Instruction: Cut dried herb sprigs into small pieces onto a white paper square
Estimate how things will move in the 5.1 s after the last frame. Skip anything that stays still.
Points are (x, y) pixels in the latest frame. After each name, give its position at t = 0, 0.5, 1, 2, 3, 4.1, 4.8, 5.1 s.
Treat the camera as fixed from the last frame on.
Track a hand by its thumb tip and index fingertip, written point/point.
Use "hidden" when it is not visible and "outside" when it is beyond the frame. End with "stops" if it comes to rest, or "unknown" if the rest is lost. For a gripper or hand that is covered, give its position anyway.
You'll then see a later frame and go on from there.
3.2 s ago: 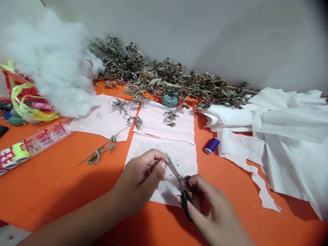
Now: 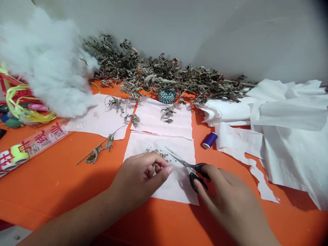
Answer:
black-handled scissors: (187, 165) (185, 172) (187, 172) (205, 152) (197, 151) (195, 155) (192, 163) (187, 179)
long dried herb sprig: (97, 150) (97, 150) (97, 150) (97, 150) hidden hidden (115, 205) (121, 191)
left hand: (170, 166)/(165, 172) (175, 173)/(170, 175) (169, 171)/(169, 173) (163, 165)/(166, 166) (132, 156)/(138, 146) (121, 130)/(122, 132) (154, 161)/(155, 169) (152, 161)/(157, 169)
right hand: (198, 178)/(199, 174) (201, 180)/(198, 175) (205, 175)/(204, 171) (218, 158)/(219, 155) (208, 159)/(207, 153) (203, 163)/(202, 156) (194, 173)/(197, 171) (178, 193)/(194, 197)

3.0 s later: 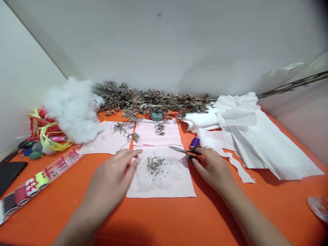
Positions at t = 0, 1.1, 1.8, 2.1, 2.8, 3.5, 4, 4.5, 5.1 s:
black-handled scissors: (186, 152) (185, 155) (183, 162) (181, 174) (174, 181) (171, 186) (170, 184) stops
long dried herb sprig: hidden hidden (133, 188) (134, 183) (136, 184) (144, 185) stops
left hand: (138, 159)/(141, 153) (127, 146)/(127, 148) (154, 158)/(155, 167) (153, 161)/(157, 168) (155, 163)/(156, 168) (158, 163)/(160, 172) stops
right hand: (195, 157)/(193, 152) (191, 160)/(189, 156) (185, 169)/(188, 167) (176, 185)/(188, 185) (170, 194)/(183, 195) (170, 202)/(178, 195) (168, 197)/(179, 196) stops

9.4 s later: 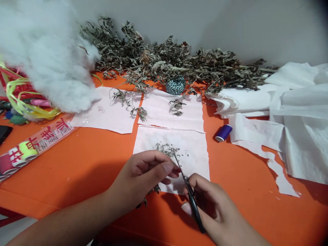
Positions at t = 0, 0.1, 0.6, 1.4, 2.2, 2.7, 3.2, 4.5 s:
black-handled scissors: (186, 181) (186, 182) (185, 185) (184, 184) (184, 183) (185, 184) (184, 185) (195, 183)
long dried herb sprig: (150, 193) (150, 193) (155, 193) (154, 194) (154, 194) (155, 193) (157, 194) (148, 203)
left hand: (174, 163)/(178, 173) (174, 162)/(178, 172) (178, 168)/(179, 177) (177, 164)/(176, 175) (176, 165)/(177, 175) (177, 166)/(177, 175) (177, 168)/(180, 179) (170, 158)/(172, 171)
right hand: (180, 201)/(197, 205) (180, 203)/(196, 204) (182, 204)/(197, 206) (181, 205)/(197, 206) (181, 202)/(197, 205) (181, 201)/(196, 203) (182, 204)/(196, 206) (183, 200)/(194, 195)

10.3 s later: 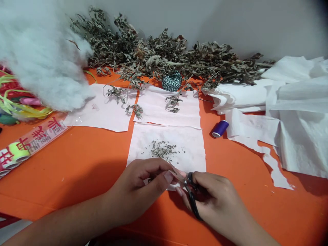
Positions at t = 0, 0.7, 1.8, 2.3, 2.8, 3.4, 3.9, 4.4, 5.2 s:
left hand: (175, 171)/(188, 178) (175, 170)/(187, 176) (176, 176)/(189, 181) (178, 175)/(189, 178) (180, 179)/(188, 185) (178, 179)/(189, 181) (179, 175)/(187, 183) (178, 176)/(186, 183) (178, 174)/(183, 187)
right hand: (183, 187)/(200, 200) (183, 188)/(203, 201) (192, 189)/(209, 200) (189, 187)/(206, 198) (189, 189)/(203, 197) (188, 190)/(201, 198) (186, 187)/(199, 194) (190, 190)/(202, 198) (189, 188)/(202, 197)

